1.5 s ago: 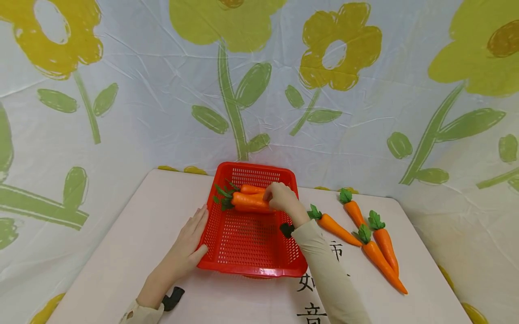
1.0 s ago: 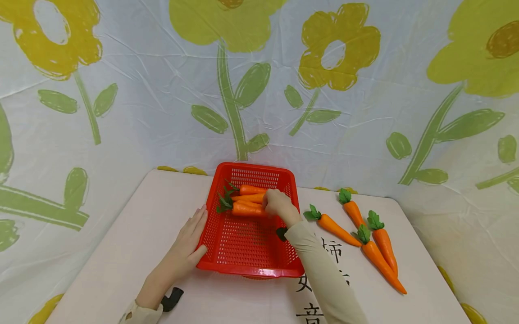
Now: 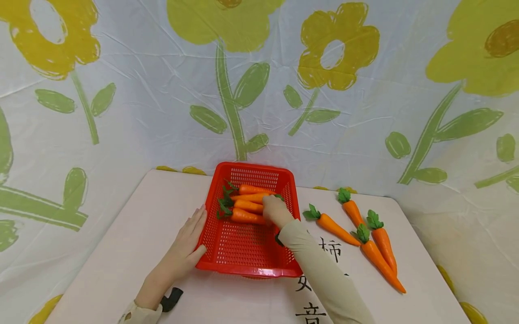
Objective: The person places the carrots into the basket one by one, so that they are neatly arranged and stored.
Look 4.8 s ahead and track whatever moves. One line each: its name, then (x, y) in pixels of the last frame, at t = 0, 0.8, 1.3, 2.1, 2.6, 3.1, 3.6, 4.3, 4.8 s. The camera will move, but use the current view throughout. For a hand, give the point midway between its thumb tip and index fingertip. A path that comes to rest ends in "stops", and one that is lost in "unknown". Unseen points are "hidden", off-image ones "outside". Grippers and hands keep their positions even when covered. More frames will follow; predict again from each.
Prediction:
orange toy carrot: (332, 226) (332, 226) (332, 226) (332, 226) (332, 226) (333, 226) (334, 226) (341, 223) (347, 216)
right hand: (263, 214) (270, 203) (296, 182) (356, 207) (353, 231) (351, 238) (350, 239) (352, 236) (355, 229)

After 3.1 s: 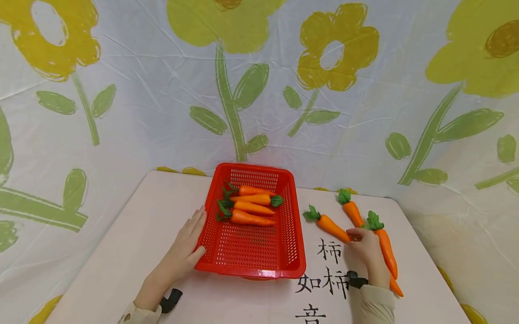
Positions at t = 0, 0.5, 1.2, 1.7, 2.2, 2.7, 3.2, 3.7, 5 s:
orange toy carrot: (331, 227) (331, 226) (334, 223) (337, 215) (332, 204) (319, 190) (291, 185) (263, 196) (245, 229)
right hand: (351, 239) (351, 240) (353, 237) (355, 230) (352, 218) (339, 202) (312, 196) (286, 203) (256, 221)

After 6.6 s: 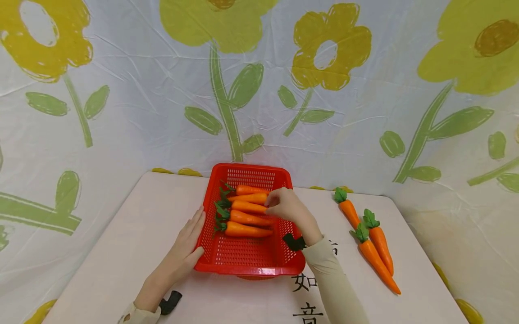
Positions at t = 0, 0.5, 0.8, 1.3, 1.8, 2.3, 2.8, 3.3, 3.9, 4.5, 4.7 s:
orange toy carrot: (373, 257) (373, 257) (373, 257) (373, 257) (373, 257) (373, 257) (372, 256) (373, 255) (371, 243) (358, 225) (350, 218)
right hand: (266, 210) (298, 190) (331, 191) (376, 214) (388, 256) (386, 277) (386, 278) (389, 275) (386, 261) (373, 244) (364, 237)

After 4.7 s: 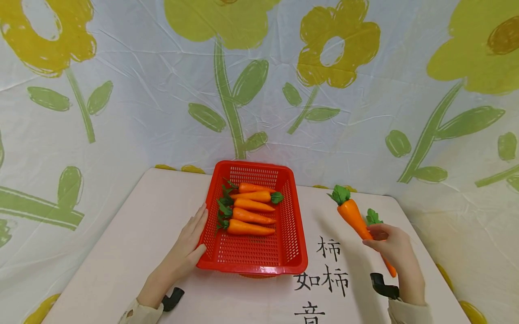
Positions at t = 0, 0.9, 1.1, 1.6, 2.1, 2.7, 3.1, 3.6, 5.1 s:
orange toy carrot: (354, 219) (313, 203) (303, 201) (271, 206) (250, 219) (243, 236) (241, 241) stops
right hand: (368, 238) (332, 218) (322, 215) (294, 214) (272, 222) (262, 235) (254, 237) (252, 234) (295, 200)

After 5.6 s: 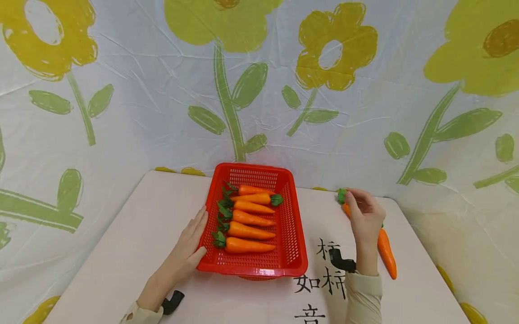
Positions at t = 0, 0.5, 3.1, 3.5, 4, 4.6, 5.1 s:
orange toy carrot: (347, 211) (347, 211) hidden (353, 210) (352, 201) (345, 190) (330, 185)
right hand: (351, 193) (368, 205) unknown

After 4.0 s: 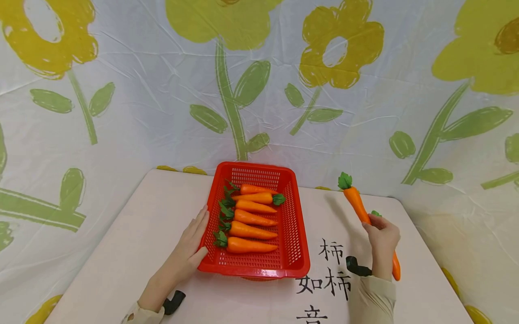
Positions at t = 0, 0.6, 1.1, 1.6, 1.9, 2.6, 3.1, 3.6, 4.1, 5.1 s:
orange toy carrot: (356, 202) (350, 191) (335, 186) (313, 186) (300, 187) (262, 213) (249, 238) (243, 254) (243, 257) (243, 259)
right hand: (371, 220) (367, 210) (354, 207) (335, 206) (324, 206) (291, 220) (274, 235) (264, 246) (264, 250) (264, 254)

